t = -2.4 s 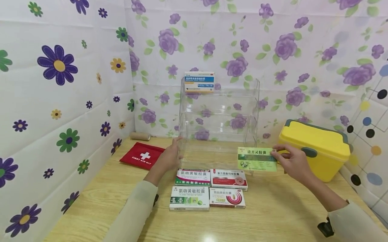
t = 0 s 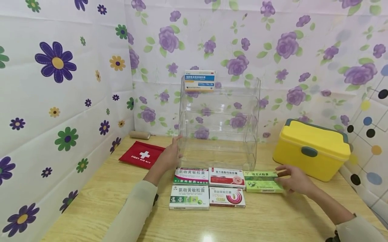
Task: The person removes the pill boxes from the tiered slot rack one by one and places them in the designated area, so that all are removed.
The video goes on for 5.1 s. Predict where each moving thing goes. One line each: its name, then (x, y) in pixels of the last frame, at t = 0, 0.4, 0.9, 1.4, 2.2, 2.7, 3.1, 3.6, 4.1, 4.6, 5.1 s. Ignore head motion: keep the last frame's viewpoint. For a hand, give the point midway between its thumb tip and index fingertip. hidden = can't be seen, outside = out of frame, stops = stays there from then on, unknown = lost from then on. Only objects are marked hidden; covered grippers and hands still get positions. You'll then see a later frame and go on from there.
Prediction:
right hand: (270, 173) (270, 173) (271, 164) (272, 152) (259, 131) (249, 114) (240, 104) (231, 96) (225, 90) (214, 84) (213, 82)

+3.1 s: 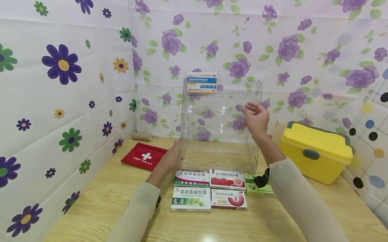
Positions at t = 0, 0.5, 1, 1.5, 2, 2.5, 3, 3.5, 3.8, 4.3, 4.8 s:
blue, white and orange medicine box: (202, 83) (202, 83) (202, 83) (202, 83) (202, 83) (202, 83) (201, 84) (201, 82) (202, 78) (212, 69) (225, 71)
right hand: (242, 106) (233, 99) (227, 92) (216, 86) (215, 84) (213, 84) (212, 82) (211, 78) (213, 73) (224, 66) (237, 67)

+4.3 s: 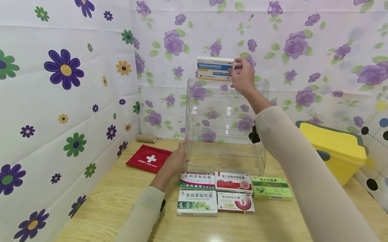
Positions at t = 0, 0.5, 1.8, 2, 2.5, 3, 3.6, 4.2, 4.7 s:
blue, white and orange medicine box: (215, 69) (229, 71) (254, 111) (259, 119) (268, 153) (275, 179) (282, 199) (283, 209) (281, 208)
right hand: (229, 66) (242, 66) (271, 105) (277, 114) (285, 147) (289, 170) (293, 187) (294, 200) (290, 200)

